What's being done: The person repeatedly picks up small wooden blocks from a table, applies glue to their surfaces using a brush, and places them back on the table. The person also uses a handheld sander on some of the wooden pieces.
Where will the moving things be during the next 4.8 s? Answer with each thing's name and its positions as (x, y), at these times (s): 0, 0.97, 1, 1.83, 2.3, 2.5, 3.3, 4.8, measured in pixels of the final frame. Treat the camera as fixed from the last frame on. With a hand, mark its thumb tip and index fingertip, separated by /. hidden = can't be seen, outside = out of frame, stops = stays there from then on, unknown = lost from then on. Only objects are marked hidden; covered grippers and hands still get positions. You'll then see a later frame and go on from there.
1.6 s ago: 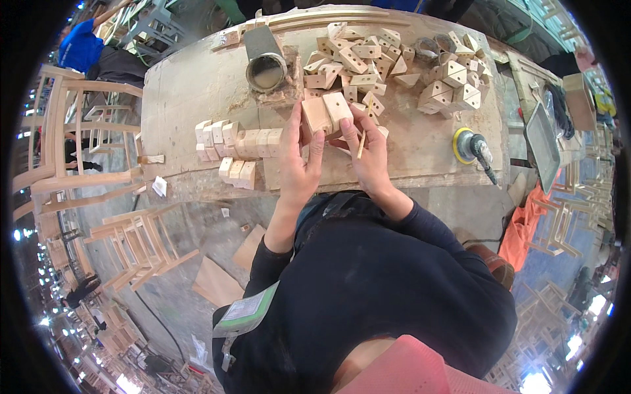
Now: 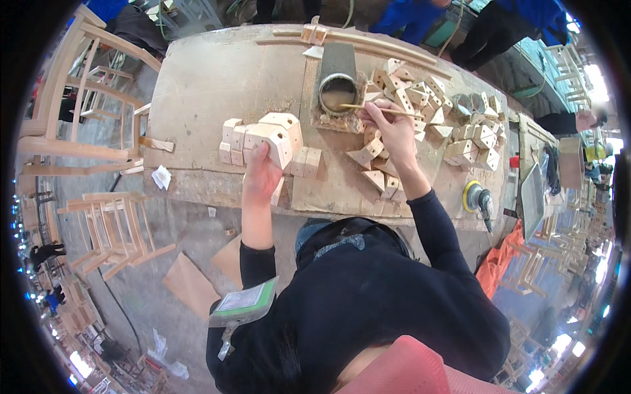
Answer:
thin wooden glue brush: (380, 109) (391, 120) (392, 122) (434, 149) (445, 164) (456, 161) (443, 197) (489, 173)
pair of drilled wooden corner blocks: (273, 139) (314, 130) (317, 133) (352, 155) (365, 155) (374, 139) (390, 152) (366, 78)
left hand: (258, 144)/(268, 123) (280, 136)/(309, 117) (281, 136)/(312, 117) (306, 143)/(358, 124) (326, 154)/(360, 124) (388, 167)/(352, 117) (410, 171)/(356, 129) (375, 99)/(335, 62)
right hand: (371, 106)/(368, 105) (405, 115)/(394, 117) (406, 117)/(396, 119) (447, 150)/(447, 151) (457, 160)/(458, 160) (469, 161)/(467, 166) (442, 203)/(451, 199) (480, 161)/(485, 161)

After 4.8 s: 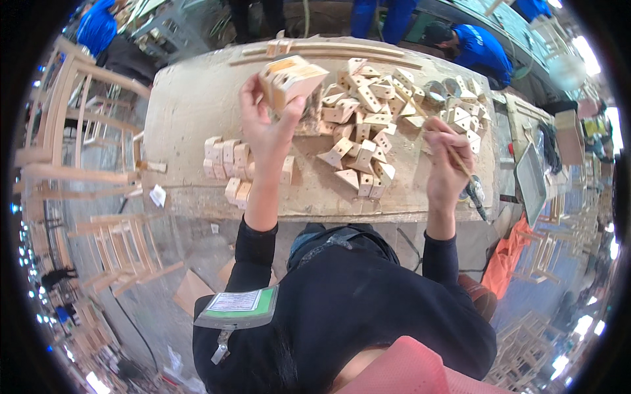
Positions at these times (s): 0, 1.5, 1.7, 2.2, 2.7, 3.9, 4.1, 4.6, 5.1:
thin wooden glue brush: (449, 150) (504, 152) (506, 156) (508, 167) (487, 193) (459, 180) (459, 180) (452, 183) (463, 201)
pair of drilled wooden corner blocks: (293, 81) (375, 52) stops
drilled triangular wooden block: hidden hidden hidden (373, 75) (453, 156) (423, 166) (411, 158) (412, 162) (414, 165)
drilled triangular wooden block: hidden (490, 134) (475, 127) (502, 147) (476, 168) (436, 163) (425, 158) (433, 167) (441, 172)
left hand: (306, 98)/(269, 73) (477, 158)/(477, 131) (452, 154)/(445, 133) (377, 95)/(378, 79) (453, 157)/(446, 147) (439, 186)/(421, 149) (416, 163)/(416, 148) (401, 165)/(411, 152) (397, 164)/(410, 159)
right hand: (436, 139)/(441, 138) (491, 145)/(493, 139) (469, 124)/(476, 118) (504, 153)/(503, 149) (484, 179)/(473, 167) (428, 188)/(444, 164) (427, 188)/(443, 161) (436, 183)/(435, 159) (453, 186)/(439, 166)

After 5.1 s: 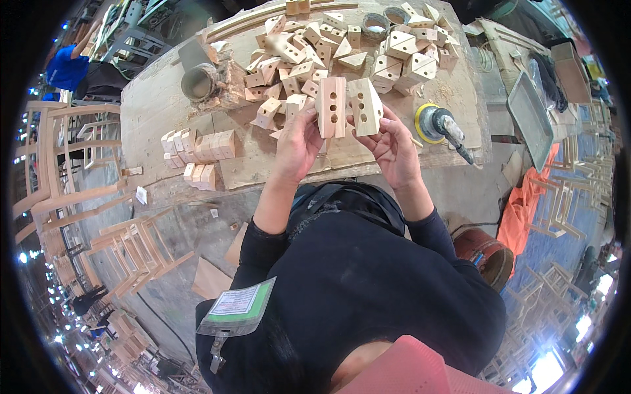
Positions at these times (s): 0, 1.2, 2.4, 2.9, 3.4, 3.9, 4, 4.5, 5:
thin wooden glue brush: (409, 138) (279, 129) (230, 78) (238, 76) (241, 74) (209, 90) (207, 89) (201, 101) (195, 102)
drilled triangular wooden block: (332, 106) (227, 145) (181, 141) (176, 142) (181, 126) (178, 118) (176, 120) (172, 124) (175, 132)
drilled triangular wooden block: (365, 106) (243, 133) (189, 135) (185, 135) (191, 118) (192, 112) (189, 113) (186, 116) (189, 121)
left hand: (305, 110)/(327, 101) (228, 143)/(222, 116) (168, 146)/(184, 127) (166, 146)/(179, 129) (169, 132)/(185, 117) (161, 124)/(190, 101) (157, 127)/(190, 101) (151, 132)/(186, 103) (149, 132)/(186, 107)
right hand: (385, 120)/(369, 101) (252, 145)/(247, 116) (221, 78)/(226, 75) (226, 78)/(230, 77) (239, 70)/(242, 71) (209, 84)/(214, 85) (207, 83)/(213, 85) (200, 97)/(208, 98) (196, 97)/(206, 97)

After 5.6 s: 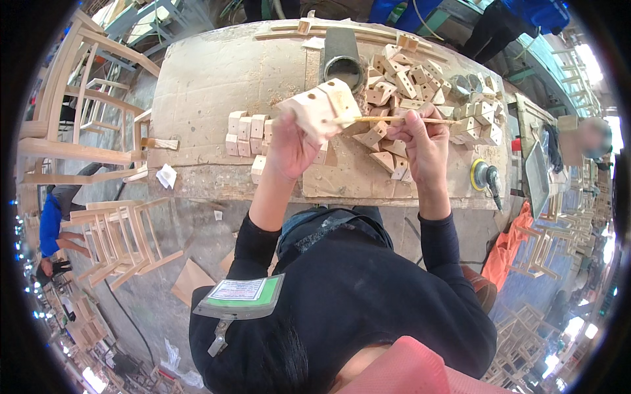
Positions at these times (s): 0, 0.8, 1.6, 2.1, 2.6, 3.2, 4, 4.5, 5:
thin wooden glue brush: (394, 119) (387, 128) (399, 115) (388, 133) (395, 129) (494, 141) (511, 181) (530, 206) (599, 194)
drilled triangular wooden block: (309, 114) (302, 85) (306, 81) (302, 77) (305, 75) (390, 24) (368, 33) (409, 44) (409, 44)
drilled triangular wooden block: (339, 103) (327, 103) (329, 103) (326, 97) (331, 94) (404, 33) (378, 36) (420, 47) (420, 47)
left hand: (289, 112)/(316, 91) (342, 115)/(284, 78) (337, 122)/(280, 77) (332, 118)/(273, 77) (333, 117)/(277, 74) (409, 43)/(378, 22) (395, 40)/(377, 32) (446, 81)/(441, 56) (455, 170)/(461, 153)
right hand: (412, 113)/(415, 119) (392, 134)/(401, 132) (406, 121)/(413, 129) (392, 139)/(401, 138) (397, 136)/(408, 135) (490, 150)/(494, 155) (508, 183)/(511, 184) (529, 199)/(531, 197) (603, 189)/(601, 180)

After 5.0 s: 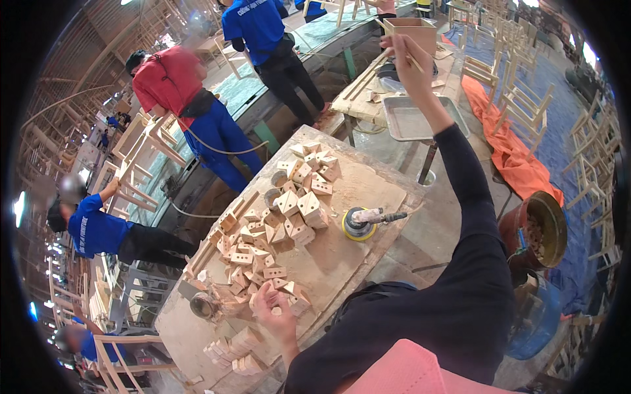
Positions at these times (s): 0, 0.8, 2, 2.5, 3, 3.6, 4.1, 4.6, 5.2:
thin wooden glue brush: (402, 48) (395, 56) (362, 157) (442, 143) (440, 138) (439, 138) (442, 136) (430, 134) (355, 211)
left hand: (280, 296)/(267, 286) (279, 295)/(270, 286) (192, 275)/(162, 269) (228, 283)/(193, 276) (267, 289)/(234, 280) (270, 291)/(239, 281) (268, 290)/(239, 281) (272, 289)/(242, 278) (276, 292)/(283, 289)
right hand: (389, 40)/(382, 42) (391, 46)/(379, 51) (375, 149)/(353, 140) (455, 126)/(485, 58) (454, 122)/(475, 56) (451, 121)/(468, 59) (450, 117)/(468, 57) (440, 120)/(452, 65) (352, 207)/(341, 192)

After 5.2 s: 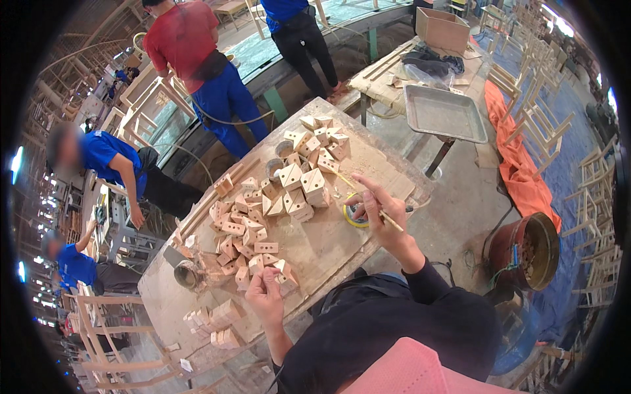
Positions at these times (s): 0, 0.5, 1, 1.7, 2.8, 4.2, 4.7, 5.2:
thin wooden glue brush: (369, 199) (370, 197) (426, 137) (467, 108) (364, 196) stops
left hand: (268, 270)/(275, 268) (274, 271)/(257, 255) (275, 270)/(255, 254) (277, 264)/(260, 247) (294, 274)/(284, 262) (310, 269)/(302, 256) stops
right hand: (366, 194)/(357, 175) (369, 191)/(359, 174) (415, 110)/(442, 68) (478, 97)/(510, 64) (359, 185)/(358, 184) stops

